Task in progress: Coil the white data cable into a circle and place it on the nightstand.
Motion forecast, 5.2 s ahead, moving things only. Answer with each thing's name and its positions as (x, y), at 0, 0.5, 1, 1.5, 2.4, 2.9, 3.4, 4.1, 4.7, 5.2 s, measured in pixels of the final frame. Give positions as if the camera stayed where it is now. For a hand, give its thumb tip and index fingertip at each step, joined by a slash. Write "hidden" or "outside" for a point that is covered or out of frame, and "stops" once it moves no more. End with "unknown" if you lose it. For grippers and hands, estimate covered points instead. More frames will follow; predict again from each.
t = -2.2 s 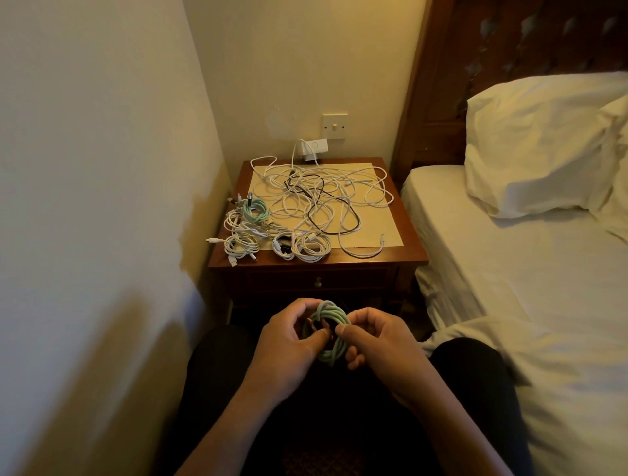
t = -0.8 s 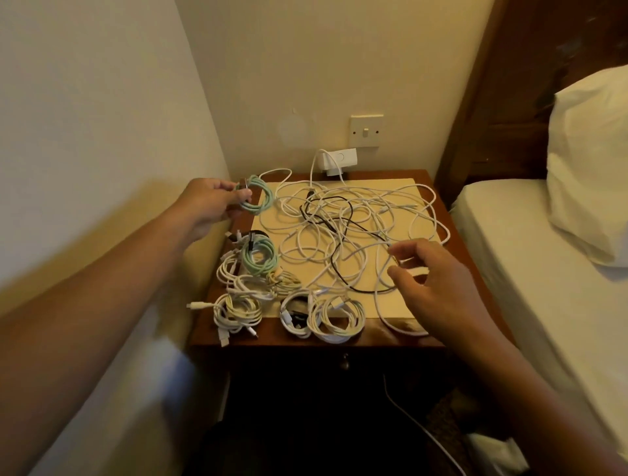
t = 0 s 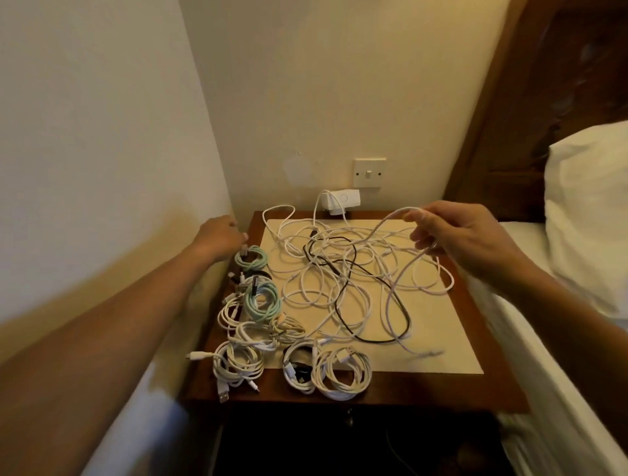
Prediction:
white data cable: (404, 216) outside hidden outside outside outside outside outside outside outside
left hand: (246, 234)/(236, 226) (493, 148)/(470, 70) outside/(624, 261) unknown

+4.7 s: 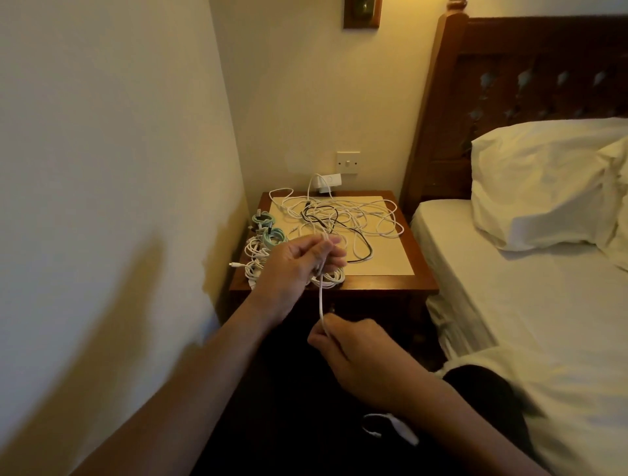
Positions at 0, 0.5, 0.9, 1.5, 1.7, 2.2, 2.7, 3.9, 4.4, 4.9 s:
white data cable: (321, 294) (331, 245) (332, 297) (254, 226) (257, 223) (332, 262) (360, 290) (344, 290) (338, 292) (279, 228)
left hand: (328, 245)/(339, 245) (301, 233)/(328, 238) (339, 275)/(337, 307) (219, 207)/(224, 222) (227, 198)/(234, 215) (311, 227)/(316, 257) (349, 264)/(358, 290) (335, 290)/(338, 276) (329, 294)/(332, 281) (270, 224)/(276, 227)
right hand: (312, 335)/(307, 343) (366, 284)/(352, 294) (349, 283)/(349, 294) (424, 275)/(414, 279) (428, 296)/(417, 292) (414, 337)/(408, 321) (383, 277)/(362, 271) (352, 276)/(347, 276) (356, 282)/(349, 283) (389, 295)/(378, 298)

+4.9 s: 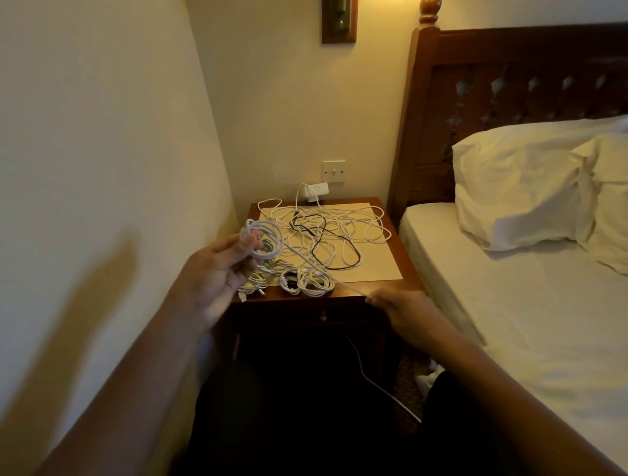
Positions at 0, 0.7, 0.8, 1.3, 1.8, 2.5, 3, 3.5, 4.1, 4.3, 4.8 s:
white data cable: (264, 239) (323, 308) (327, 311) (343, 325) (273, 292) (316, 315) (324, 300) (340, 305) (323, 322) (315, 338) (321, 331)
left hand: (253, 237)/(260, 239) (311, 295)/(328, 303) (318, 297)/(335, 309) (336, 321)/(344, 333) (267, 275)/(281, 282) (334, 298)/(345, 303) (320, 283)/(330, 292) (333, 293)/(344, 289) (321, 316)/(324, 316) (306, 332)/(309, 341) (318, 328)/(325, 325)
right hand: (377, 301)/(366, 304) (361, 234)/(347, 242) (363, 243)/(351, 250) (364, 249)/(354, 250) (393, 288)/(382, 292) (317, 306)/(319, 328) (352, 294)/(337, 285) (352, 295)/(340, 293) (342, 316)/(337, 327) (352, 326)/(340, 327) (346, 348)/(345, 333)

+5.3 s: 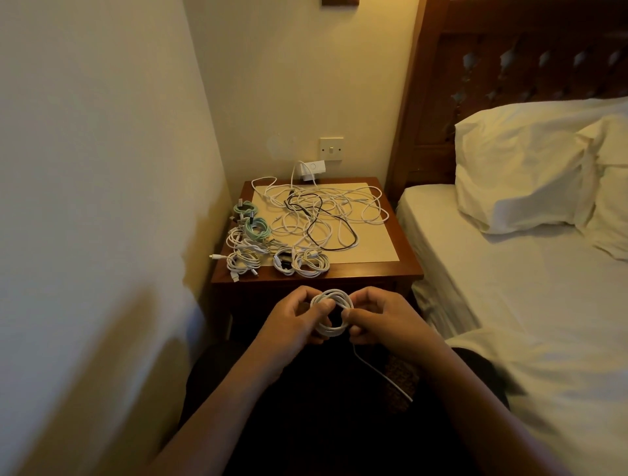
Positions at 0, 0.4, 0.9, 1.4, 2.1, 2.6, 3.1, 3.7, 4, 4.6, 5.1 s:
white data cable: (332, 313) (338, 314) (330, 320) (332, 283) (346, 261) stops
white data cable: (319, 230) (319, 230) (319, 230) (319, 230) (319, 230) (323, 229) (330, 132) (365, 77) (365, 85) (385, 138) (370, 291)
left hand: (328, 298)/(331, 299) (338, 311)/(342, 317) (327, 312)/(326, 313) (321, 280)/(324, 269) (306, 258)/(313, 253) (294, 230)/(302, 226) (289, 186)/(293, 181) (348, 88)/(356, 98) (341, 84)/(342, 97) (232, 126)/(245, 140) (352, 164)/(355, 186)
right hand: (342, 313)/(341, 307) (351, 308)/(343, 305) (335, 306)/(334, 299) (341, 276)/(335, 267) (350, 247)/(352, 248) (324, 225)/(332, 227) (341, 132)/(341, 135) (380, 79)/(367, 72) (378, 106)/(380, 94) (482, 153)/(483, 155) (360, 237)/(347, 193)

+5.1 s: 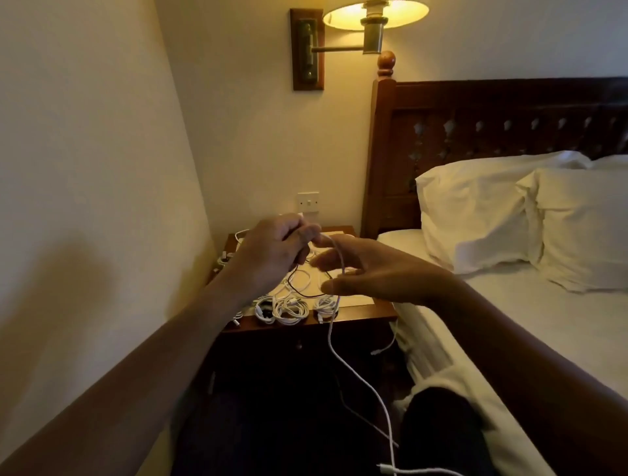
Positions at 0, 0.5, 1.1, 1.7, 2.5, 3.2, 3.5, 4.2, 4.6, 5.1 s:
white data cable: (332, 334) (365, 264) (310, 343) (297, 327) (292, 375) (281, 389) (282, 411) (275, 365) (221, 367) (292, 381)
left hand: (313, 226)/(317, 244) (259, 337)/(252, 363) (256, 261)/(268, 282) (233, 318)/(240, 345) (288, 376)/(314, 393) (290, 355)/(301, 347) (280, 393)/(304, 422) (281, 343)/(294, 357) (206, 353)/(214, 377) (273, 361)/(280, 385)
right hand: (323, 286)/(313, 248) (398, 235)/(395, 239) (326, 350)/(333, 302) (345, 332)/(341, 342) (316, 335)/(306, 346) (273, 426)/(272, 432) (299, 374)/(297, 376) (272, 383)/(273, 391) (327, 341)/(319, 348) (366, 331)/(359, 347)

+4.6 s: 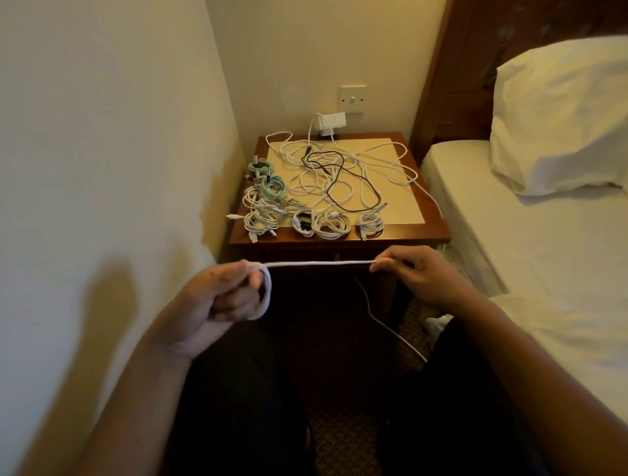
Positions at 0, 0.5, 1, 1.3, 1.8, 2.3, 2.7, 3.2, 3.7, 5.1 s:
white data cable: (267, 280) (341, 300) (321, 307) (328, 267) (348, 302) (347, 302) (337, 293) (352, 290) (358, 297) (352, 296)
left hand: (250, 265)/(260, 290) (328, 279)/(336, 306) (310, 282)/(315, 311) (314, 247)/(343, 255) (347, 279)/(367, 315) (328, 275)/(348, 300) (316, 269)/(337, 275) (325, 274)/(346, 275) (337, 284)/(348, 276) (326, 295)/(345, 293)
right hand: (379, 260)/(369, 266) (417, 253)/(407, 269) (356, 317)/(356, 269) (348, 303)/(338, 312) (359, 297)/(356, 296) (354, 293)/(350, 301) (375, 291)/(357, 291) (381, 285)/(373, 279) (345, 313)/(344, 298) (373, 312)/(368, 298)

